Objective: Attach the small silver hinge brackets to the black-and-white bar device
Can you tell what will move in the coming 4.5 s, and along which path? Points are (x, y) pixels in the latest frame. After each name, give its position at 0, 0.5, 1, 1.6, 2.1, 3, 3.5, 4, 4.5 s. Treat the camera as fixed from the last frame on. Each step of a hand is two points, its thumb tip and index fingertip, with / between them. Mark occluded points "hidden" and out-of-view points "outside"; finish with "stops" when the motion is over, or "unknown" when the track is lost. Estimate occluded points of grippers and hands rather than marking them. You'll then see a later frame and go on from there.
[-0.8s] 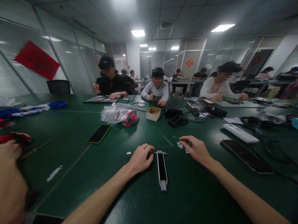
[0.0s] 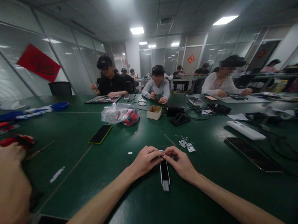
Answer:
left hand: (161, 158)/(164, 155) (153, 153)/(153, 152) (155, 154)/(156, 153) (156, 155)/(157, 152) (156, 155)/(157, 152) (156, 153)/(156, 149) (164, 159)/(163, 155) (162, 157)/(162, 156) (154, 152)/(155, 151)
right hand: (164, 156)/(164, 155) (170, 155)/(168, 153) (170, 153)/(167, 154) (186, 138)/(183, 138) (187, 140)/(185, 139) (186, 137)/(186, 140) (163, 156)/(165, 159) (163, 156)/(164, 159) (169, 152)/(168, 153)

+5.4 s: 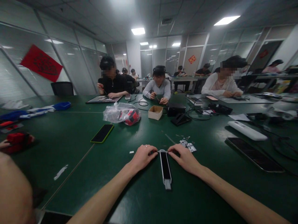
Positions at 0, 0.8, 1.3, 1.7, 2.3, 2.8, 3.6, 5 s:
left hand: (157, 153)/(158, 153) (157, 154)/(158, 152) (157, 154)/(157, 151) (157, 154)/(157, 151) (157, 155)/(157, 152) (157, 155)/(158, 152) (157, 154)/(157, 151) (163, 156)/(162, 156)
right hand: (170, 153)/(168, 152) (191, 136)/(189, 135) (188, 137)/(187, 138) (190, 136)/(188, 138) (188, 136)/(188, 138) (187, 138)/(188, 139) (188, 136)/(189, 137) (165, 153)/(163, 157)

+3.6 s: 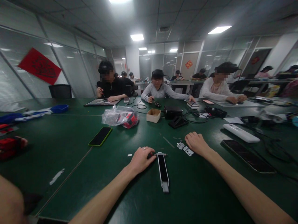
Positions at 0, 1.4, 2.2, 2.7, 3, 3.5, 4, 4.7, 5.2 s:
left hand: (155, 157)/(155, 154) (161, 158)/(160, 159) (155, 155)/(155, 154) (154, 158)/(155, 156) (153, 157)/(153, 156) (154, 156)/(155, 156) (156, 158)/(156, 155) (160, 159)/(160, 157) (150, 150)/(149, 152)
right hand: (185, 139)/(186, 140) (163, 156)/(161, 160) (167, 152)/(165, 155) (167, 151)/(166, 154) (167, 151)/(166, 154) (167, 152)/(165, 154) (167, 152)/(165, 154) (164, 159)/(162, 160) (168, 154)/(165, 152)

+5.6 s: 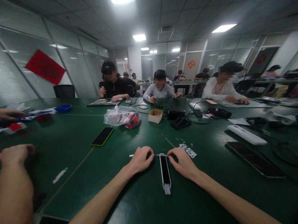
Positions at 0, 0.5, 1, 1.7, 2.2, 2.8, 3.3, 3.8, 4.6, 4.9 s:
small silver hinge bracket: (191, 152) (191, 152) (191, 152) (191, 152) (189, 151) (188, 152) (170, 163) (158, 152) (153, 157) (153, 158)
left hand: (153, 155)/(153, 156) (153, 155)/(154, 157) (153, 154)/(155, 156) (157, 157)/(159, 156) (156, 159)/(157, 155) (157, 156)/(157, 153) (165, 160)/(166, 158) (157, 150)/(159, 148) (152, 153)/(153, 152) (153, 153)/(155, 153)
right hand: (169, 156)/(168, 157) (170, 156)/(167, 156) (170, 155)/(167, 156) (169, 156)/(166, 156) (187, 149)/(191, 147) (184, 153)/(184, 151) (169, 165)/(165, 156) (169, 160)/(167, 152) (170, 155)/(168, 157) (170, 155)/(168, 156)

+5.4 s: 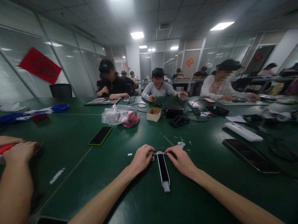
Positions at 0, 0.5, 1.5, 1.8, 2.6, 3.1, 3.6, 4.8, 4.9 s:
small silver hinge bracket: (181, 144) (181, 144) (187, 141) (185, 141) (170, 154) (169, 157) stops
right hand: (168, 154)/(165, 154) (185, 147)/(183, 144) (190, 139)/(188, 143) (187, 138)/(185, 143) (168, 154)/(168, 154) (167, 156)/(168, 157) (183, 141)/(183, 139) (189, 143)/(186, 143) (187, 144)/(184, 144)

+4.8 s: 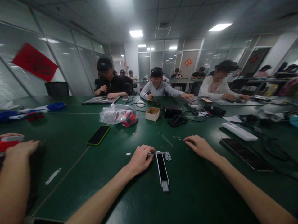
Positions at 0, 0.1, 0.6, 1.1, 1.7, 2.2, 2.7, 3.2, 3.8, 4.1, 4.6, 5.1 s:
small silver hinge bracket: (168, 156) (168, 156) (168, 156) (168, 156) (156, 155) (147, 154) (147, 154) (151, 154) hidden hidden hidden hidden
left hand: (152, 155)/(155, 153) (153, 156)/(155, 153) (152, 157)/(153, 153) (149, 157)/(151, 152) (161, 159)/(162, 158) (152, 155)/(154, 154) (152, 155)/(154, 154) (153, 155)/(156, 152) (150, 156)/(150, 154) (150, 160)/(150, 151) (152, 159)/(151, 153) (154, 157)/(154, 152)
right hand: (187, 142)/(184, 142) (185, 144)/(182, 144) (187, 150)/(187, 150) (174, 149)/(173, 150) (163, 158)/(161, 158) (163, 158)/(163, 159) (162, 161)/(162, 161) stops

